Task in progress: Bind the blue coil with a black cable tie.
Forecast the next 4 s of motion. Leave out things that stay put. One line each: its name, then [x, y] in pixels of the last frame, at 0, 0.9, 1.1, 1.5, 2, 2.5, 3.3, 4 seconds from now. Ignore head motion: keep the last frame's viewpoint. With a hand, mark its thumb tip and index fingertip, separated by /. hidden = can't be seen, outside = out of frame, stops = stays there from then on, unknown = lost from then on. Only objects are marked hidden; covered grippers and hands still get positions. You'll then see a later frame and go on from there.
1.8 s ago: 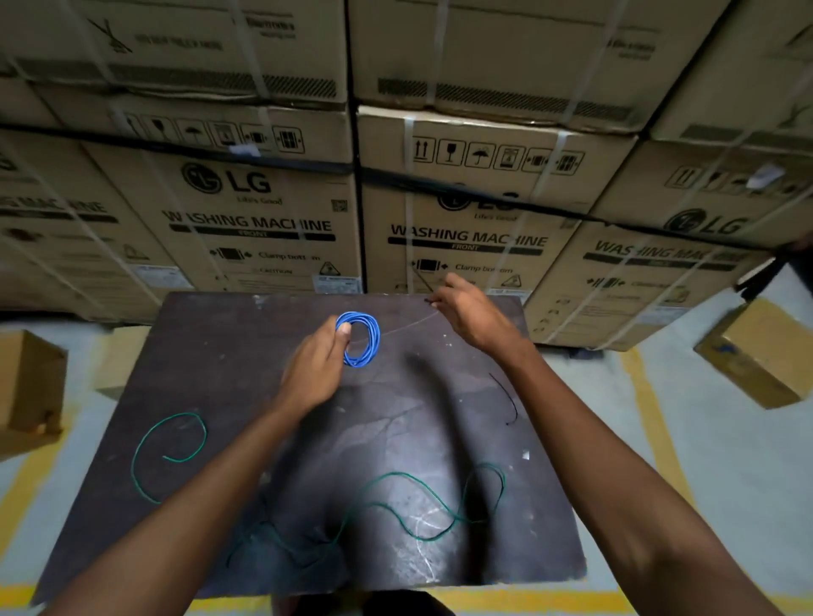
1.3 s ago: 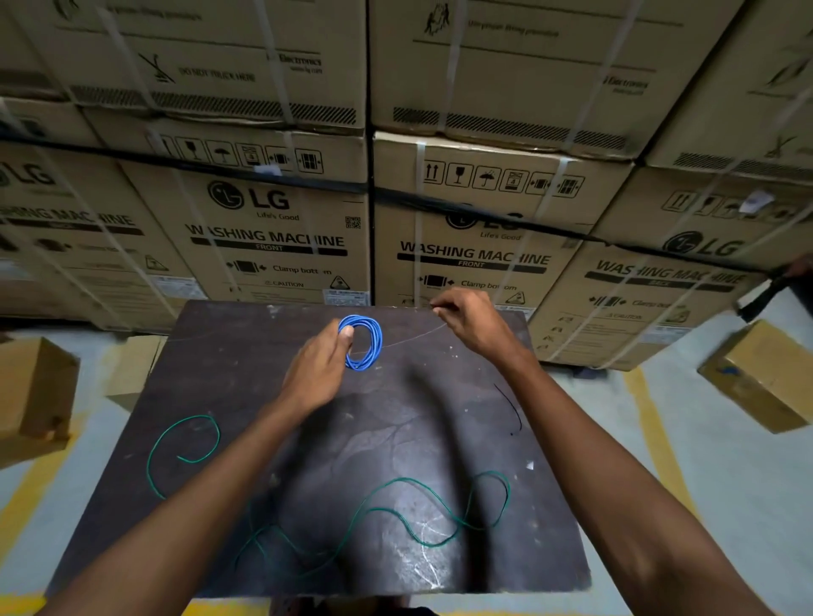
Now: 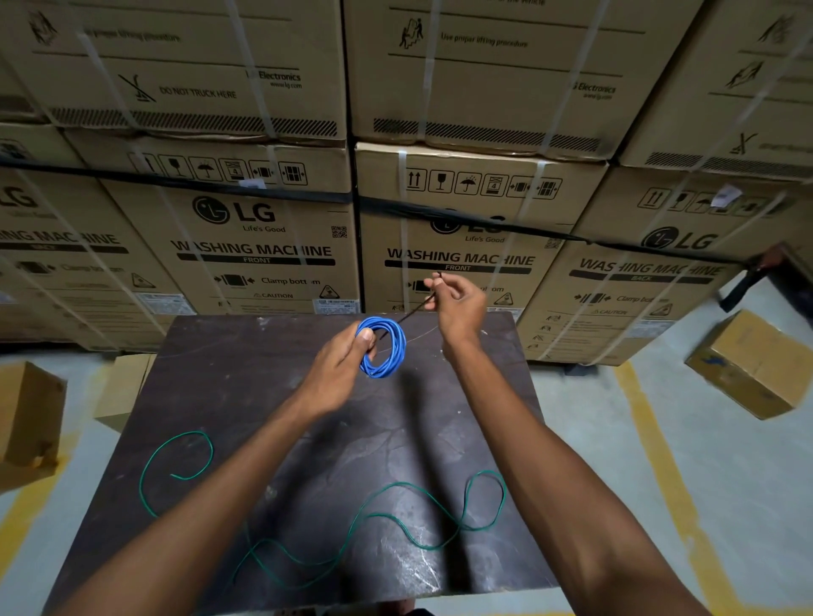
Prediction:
blue cable coil: [381, 347] [373, 347] [369, 348] [367, 350] [369, 346] stops
black cable tie: [409, 312] [367, 350] [363, 351] [361, 349] [369, 345] [367, 335] [385, 318] [371, 331]
left hand: [368, 329]/[369, 355] [361, 331]/[361, 349] [358, 331]/[357, 350] [358, 330]/[357, 349] [359, 326]/[355, 344] [359, 325]/[363, 339] stops
right hand: [436, 287]/[434, 282] [377, 316]/[375, 316] [372, 320]/[371, 320] [368, 325]/[364, 326] [402, 317]/[381, 297] [374, 349]/[369, 344] [389, 314]/[393, 302] [383, 335]/[380, 315]

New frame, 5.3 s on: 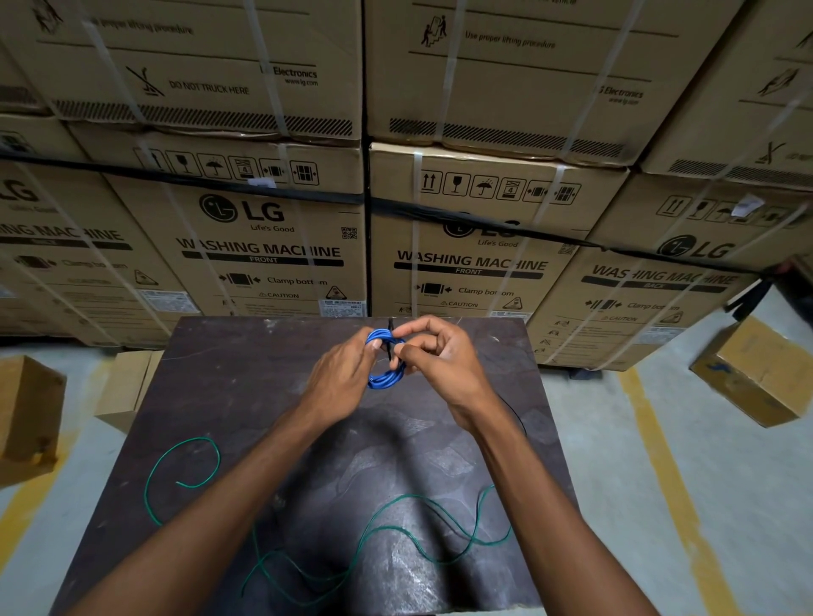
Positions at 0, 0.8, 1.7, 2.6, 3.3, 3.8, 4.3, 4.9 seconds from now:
blue cable coil: [385, 358] [387, 361] [395, 372] [398, 379] [401, 387] stops
black cable tie: [391, 345] [392, 351] [397, 362] [399, 370] [407, 376] [409, 378] [426, 381] [428, 389]
left hand: [377, 337]/[380, 351] [379, 340]/[380, 352] [385, 352]/[383, 361] [389, 361]/[386, 370] [392, 367]/[393, 371] stops
right hand: [400, 350]/[396, 336] [402, 346]/[400, 333] [398, 346]/[401, 329] [403, 350]/[409, 334] [408, 357]/[406, 347] [412, 353]/[410, 346] [424, 334]/[423, 343] [424, 350]/[431, 368]

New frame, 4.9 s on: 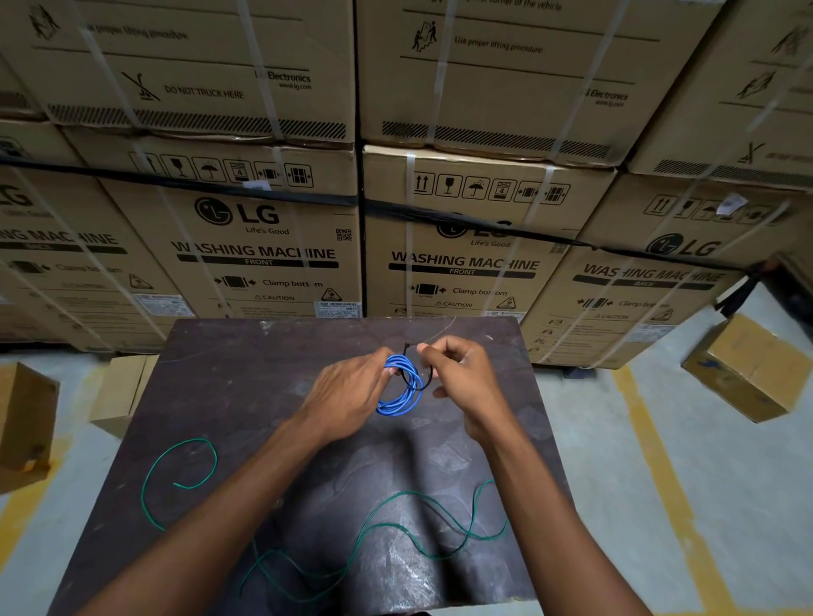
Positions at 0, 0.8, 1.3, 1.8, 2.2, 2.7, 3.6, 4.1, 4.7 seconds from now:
black cable tie: [423, 384] [420, 388] [412, 387] [403, 374] [393, 369] [398, 363] [387, 361] [382, 364] [415, 330]
left hand: [391, 367]/[390, 367] [395, 372]/[394, 373] [392, 377]/[389, 377] [387, 373]/[381, 376] [379, 367]/[387, 349] [382, 372]/[389, 367] [371, 364]/[390, 333] [369, 369]/[386, 336] [392, 371]/[400, 356]
right hand: [418, 345]/[425, 363] [407, 352]/[415, 362] [412, 348]/[416, 353] [405, 346]/[407, 347] [401, 343]/[402, 345] [401, 331]/[405, 336] [397, 334]/[403, 333] [393, 336]/[397, 339] [431, 300]/[434, 303]

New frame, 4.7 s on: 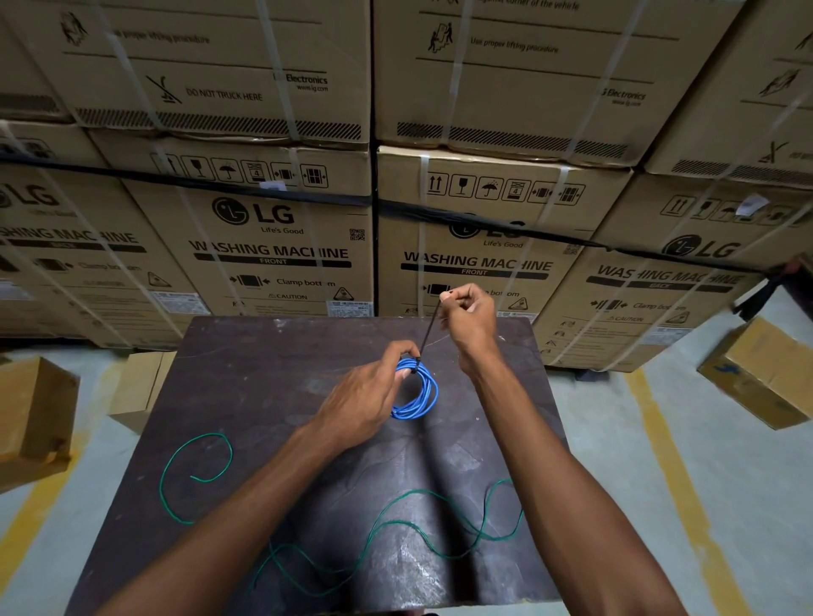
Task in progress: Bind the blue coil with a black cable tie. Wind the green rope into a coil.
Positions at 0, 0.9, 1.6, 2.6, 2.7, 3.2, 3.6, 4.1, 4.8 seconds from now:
blue cable coil: [415, 389] [417, 381] [436, 344] [484, 380] stops
black cable tie: [429, 329] [424, 332] [439, 312] [500, 351] stops
green rope: [371, 533] [371, 533] [371, 533] hidden hidden hidden hidden [440, 549] [383, 461]
left hand: [407, 369]/[415, 354] [408, 364]/[417, 347] [430, 328]/[435, 317] [479, 368]/[479, 362] [477, 368]/[478, 361] [472, 380]/[472, 367] [470, 418]/[468, 406] [482, 458]/[482, 450] [393, 402]/[390, 404]
right hand: [445, 300]/[448, 302] [420, 333]/[423, 344] [448, 336]/[448, 331] [499, 375]/[498, 373] [500, 375]/[500, 372] [523, 390]/[521, 383] [525, 437]/[520, 440] [506, 472]/[508, 481] [436, 408]/[436, 423]

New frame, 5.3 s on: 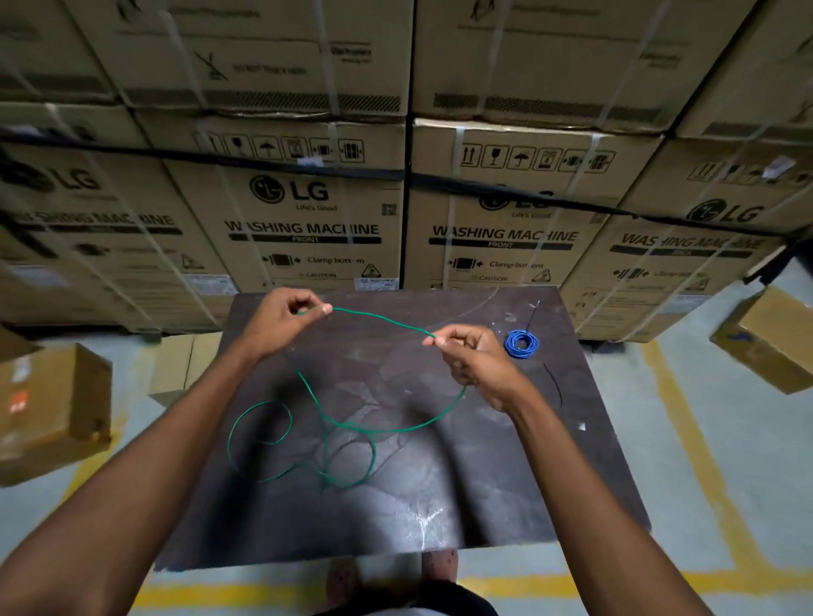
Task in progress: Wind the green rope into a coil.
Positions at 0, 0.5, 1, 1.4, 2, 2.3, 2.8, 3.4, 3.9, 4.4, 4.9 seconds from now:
green rope: [333, 424] [358, 397] [395, 353] [328, 379] [354, 358] [346, 375] [393, 362] [297, 390] [412, 371] [315, 338] [333, 366]
left hand: [330, 309]/[328, 317] [309, 289]/[304, 299] [345, 252]/[341, 275] [364, 267]/[380, 265] [327, 214]/[342, 226] [406, 257]/[403, 278] [389, 233]/[390, 244] [397, 234]/[400, 240] [423, 280]/[430, 290] [397, 201]/[400, 210] [416, 253]/[430, 263]
right hand: [434, 339]/[425, 345] [441, 327]/[433, 336] [435, 296]/[440, 317] [426, 291]/[421, 310] [442, 290]/[429, 300] [424, 266]/[412, 283] [424, 274]/[409, 278] [422, 272]/[407, 276] [444, 208]/[428, 190] [420, 250]/[395, 254] [441, 180]/[427, 169]

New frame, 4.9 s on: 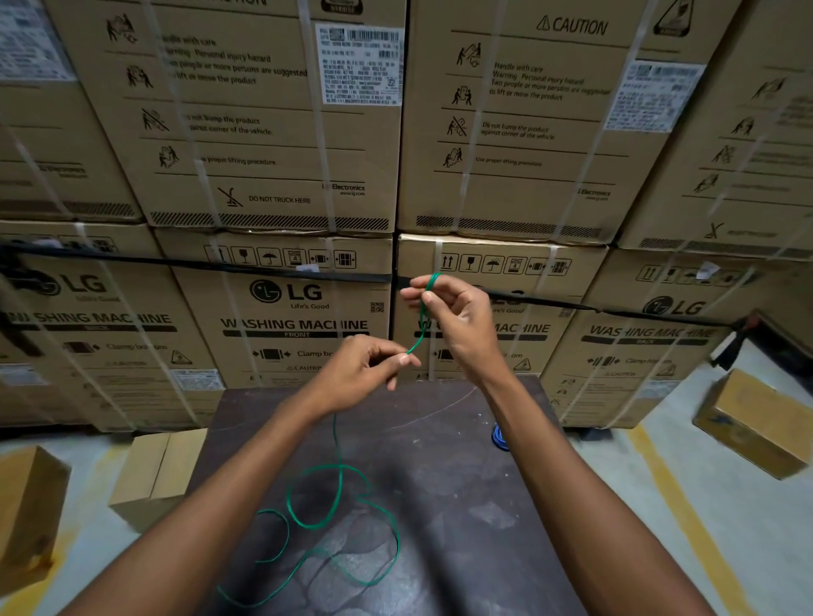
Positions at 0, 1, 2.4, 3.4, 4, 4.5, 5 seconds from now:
green rope: [338, 467] [358, 455] [329, 358] [393, 311] [362, 317] [399, 275] [372, 322]
left hand: [409, 357]/[421, 365] [400, 341]/[408, 359] [373, 338]/[370, 344] [370, 354]/[364, 393] [334, 286]/[333, 315] [380, 339]/[390, 360] [353, 300]/[353, 319]
right hand: [428, 296]/[416, 287] [419, 274]/[408, 261] [387, 336]/[385, 351] [435, 238]/[424, 215] [391, 340]/[385, 356] [403, 263]/[386, 250] [381, 324]/[370, 336]

